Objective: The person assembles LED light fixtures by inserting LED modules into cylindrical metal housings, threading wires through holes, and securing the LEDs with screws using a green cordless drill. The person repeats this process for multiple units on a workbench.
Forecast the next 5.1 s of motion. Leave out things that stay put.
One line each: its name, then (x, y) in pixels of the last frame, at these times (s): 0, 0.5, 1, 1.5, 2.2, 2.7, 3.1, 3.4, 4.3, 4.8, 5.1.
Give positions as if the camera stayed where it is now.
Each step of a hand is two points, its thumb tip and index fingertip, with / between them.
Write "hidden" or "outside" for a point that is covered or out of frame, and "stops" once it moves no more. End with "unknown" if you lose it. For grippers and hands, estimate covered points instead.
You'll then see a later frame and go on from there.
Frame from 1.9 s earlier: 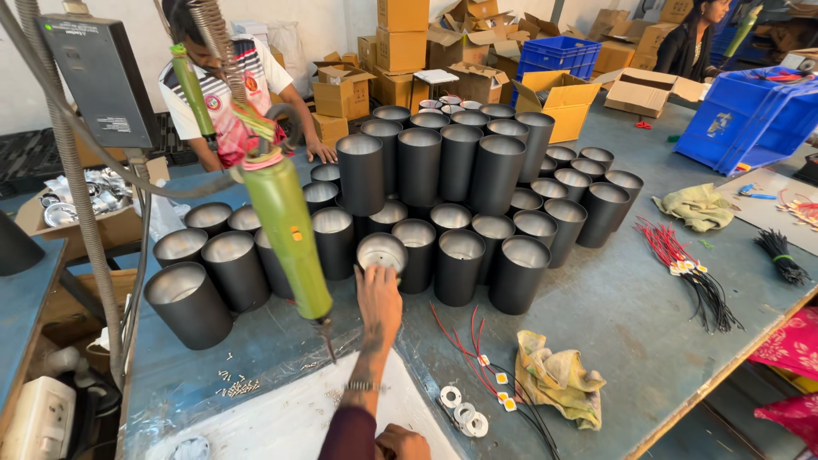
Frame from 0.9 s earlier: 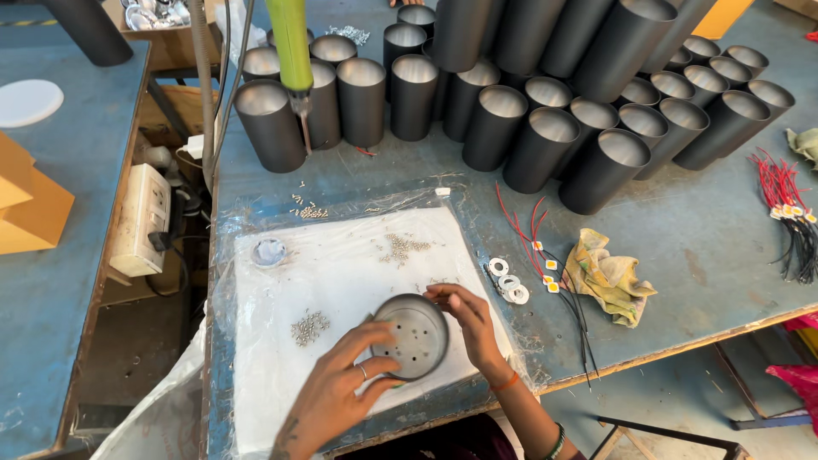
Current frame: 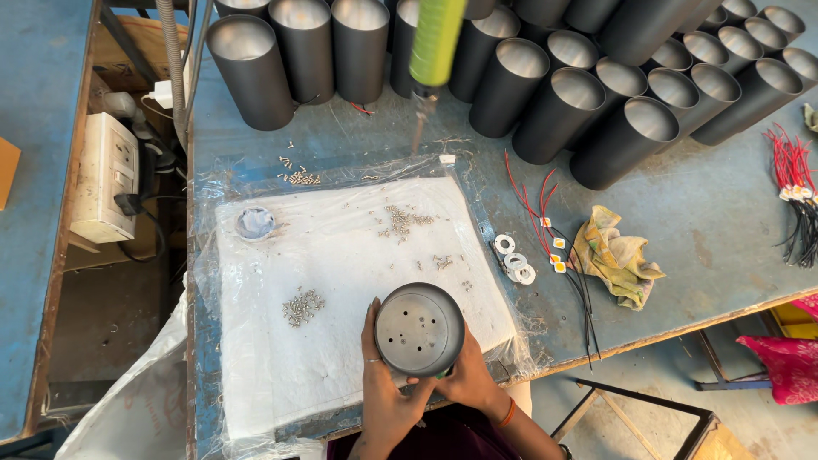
black cylindrical metal housing: (418, 331) (426, 321) (397, 328) (379, 306) (401, 303) (395, 315) stops
LED chip with red and black wires: (560, 267) (560, 267) (560, 267) (556, 266) (513, 269) (380, 360) (232, 295) (246, 277) (256, 280) stops
left hand: (436, 367)/(375, 309) (449, 360)/(389, 292) (418, 367)/(358, 306) (396, 351)/(369, 293) (410, 354)/(424, 340) (368, 355)/(365, 345) (241, 292)/(250, 282) (257, 285)/(258, 275) (269, 285)/(264, 275) stops
right hand: (416, 376)/(436, 310) (442, 368)/(454, 319) (444, 341)/(442, 334) (564, 278)/(569, 273) (541, 281)/(538, 274) (410, 334)/(403, 325) (311, 219)/(294, 196) (315, 224)/(300, 212) (300, 205)/(295, 209) (300, 206)/(294, 204) (297, 200)/(296, 202)

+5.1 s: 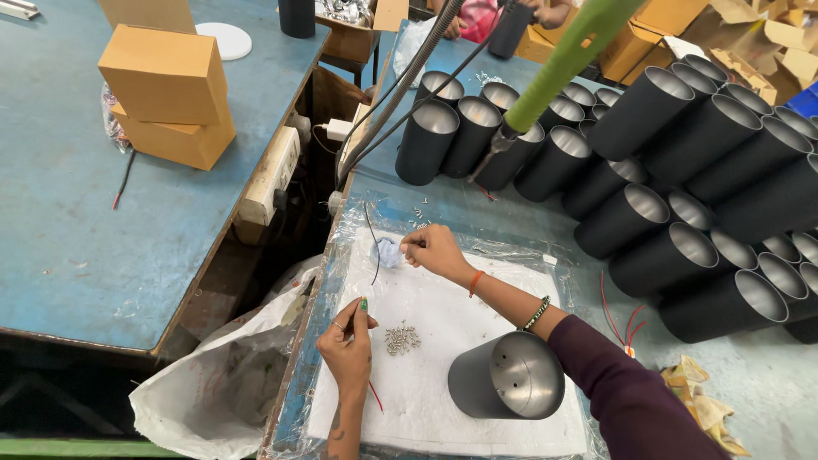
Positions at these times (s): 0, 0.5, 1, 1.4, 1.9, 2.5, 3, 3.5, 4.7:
LED chip with red and black wires: (366, 298) (365, 293) (362, 289) (418, 316) (438, 334) (446, 344) (440, 341) (450, 347) (436, 344)
small flat paste applicator strip: (400, 252) (406, 247) (437, 244) (445, 306) (467, 345) (472, 359) (471, 351) (472, 351) (475, 359)
left hand: (363, 307)/(363, 296) (362, 305)/(362, 295) (358, 303)/(358, 292) (407, 335)/(412, 321) (424, 353)/(431, 339) (430, 360)/(438, 350) (424, 354)/(432, 345) (433, 361)/(442, 349) (422, 362)/(428, 347)
right hand: (405, 245)/(401, 247) (413, 240)/(410, 243) (455, 233)/(448, 237) (469, 297)/(457, 299) (484, 358)/(482, 343) (503, 387)/(490, 363) (504, 373)/(498, 358) (496, 359)/(488, 357) (501, 369)/(498, 366)

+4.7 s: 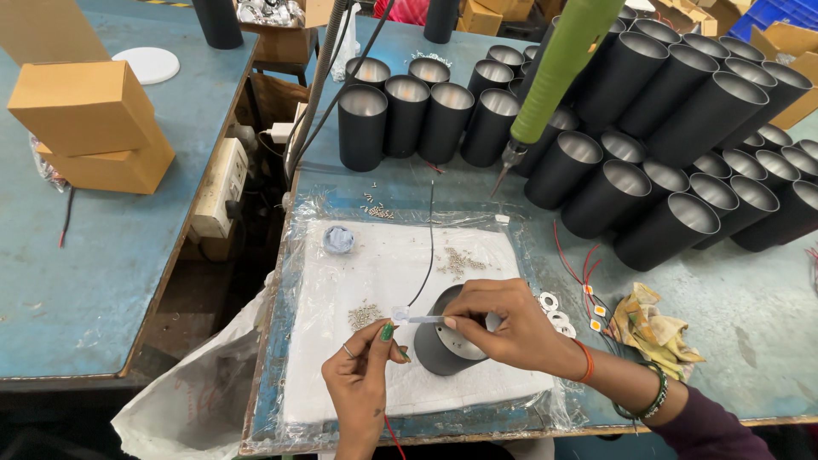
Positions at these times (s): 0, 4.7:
LED chip with red and black wires: (399, 316) (426, 338)
left hand: (387, 334)/(392, 321) (355, 355)/(372, 341)
right hand: (452, 324)/(449, 322) (531, 343)/(531, 332)

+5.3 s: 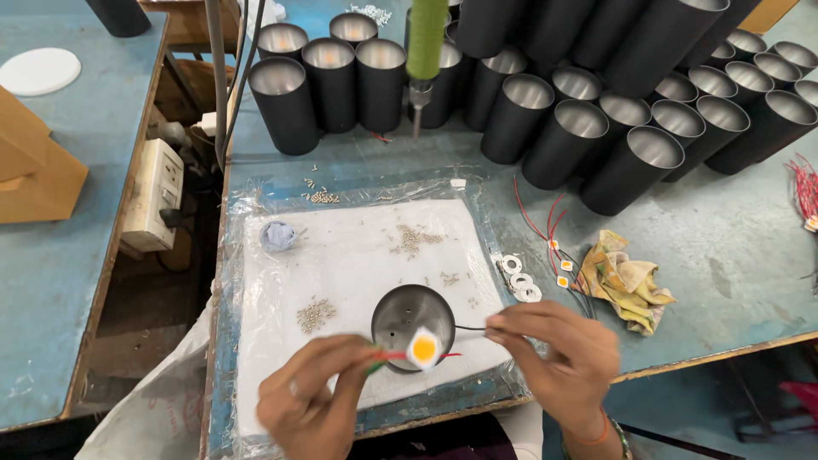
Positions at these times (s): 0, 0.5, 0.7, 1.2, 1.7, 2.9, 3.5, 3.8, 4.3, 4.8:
black cylindrical metal housing: (413, 327) (413, 327) (413, 327) (413, 327) (413, 327) (413, 327) (413, 327) (413, 327) (413, 327) (413, 355)
LED chip with red and black wires: (424, 348) (418, 304) (417, 302) (415, 300) (419, 301) (421, 298) (427, 319) (427, 323) (426, 326) (421, 350)
left hand: (372, 346)/(369, 336) (374, 322)/(369, 312) (373, 320)/(367, 310) (372, 317)/(366, 308) (374, 315)/(368, 305) (383, 313)/(384, 299) (392, 323)/(398, 320) (389, 327)/(391, 325) (383, 329)/(381, 334) (382, 360)/(390, 348)
right hand: (490, 323)/(498, 313) (440, 319)/(444, 312) (435, 322)/(439, 315) (433, 324)/(438, 318) (433, 325)/(442, 318) (447, 337)/(447, 299) (443, 327)/(437, 318) (443, 327)/(439, 318) (439, 333)/(444, 325) (438, 358)/(438, 352)

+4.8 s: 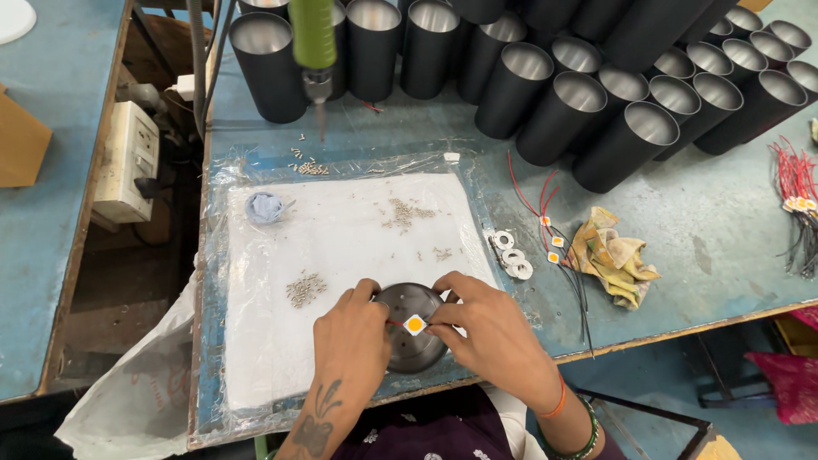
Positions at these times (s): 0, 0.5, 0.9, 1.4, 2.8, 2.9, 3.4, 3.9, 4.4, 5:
black cylindrical metal housing: (408, 328) (401, 332) (402, 334) (406, 304) (452, 361) (449, 362) (445, 369) (412, 334) (422, 318) (419, 323)
LED chip with red and black wires: (414, 325) (401, 324) (402, 328) (416, 299) (442, 358) (435, 359) (425, 357) (403, 324) (409, 315) (415, 321)
left hand: (374, 334)/(382, 322) (368, 338)/(373, 329) (374, 343)/(376, 328) (415, 364)/(365, 260) (481, 415)/(404, 319) (477, 413)/(399, 321) (473, 415)/(397, 329) (442, 369)/(382, 308) (444, 355)/(392, 294) (450, 362)/(408, 300)
right hand: (431, 331)/(432, 326) (419, 324)/(418, 317) (419, 329)/(418, 323) (428, 308)/(418, 279) (423, 375)/(412, 361) (423, 374)/(412, 359) (423, 358)/(412, 342) (411, 279)/(400, 263) (454, 307)/(438, 298) (429, 330)/(424, 321)

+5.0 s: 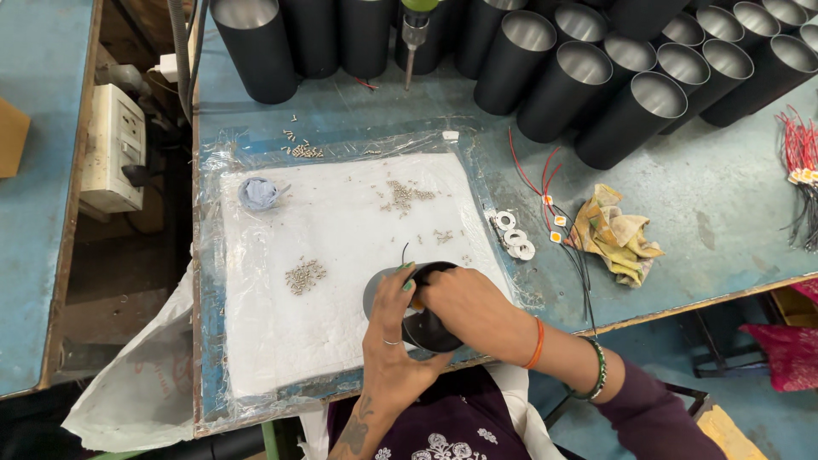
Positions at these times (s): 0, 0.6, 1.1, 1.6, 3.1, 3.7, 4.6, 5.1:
black cylindrical metal housing: (422, 307) (417, 306) (410, 303) (412, 300) (410, 300) (402, 299) (394, 295) (391, 295)
LED chip with red and black wires: (417, 304) (413, 304) (409, 301) (404, 298) (403, 298) (399, 297) (392, 297) (391, 298)
left hand: (453, 344)/(410, 284) (450, 339)/(400, 281) (441, 336)/(382, 276) (443, 332)/(379, 275) (442, 329)/(375, 275) (437, 328)/(370, 275) (419, 331)/(357, 265) (415, 329)/(363, 271)
right hand: (432, 313)/(426, 304) (429, 309)/(420, 300) (411, 307)/(412, 300) (420, 304)/(417, 299) (419, 303)/(415, 297) (407, 304)/(410, 297) (515, 203)/(509, 195) (504, 221)/(501, 211)

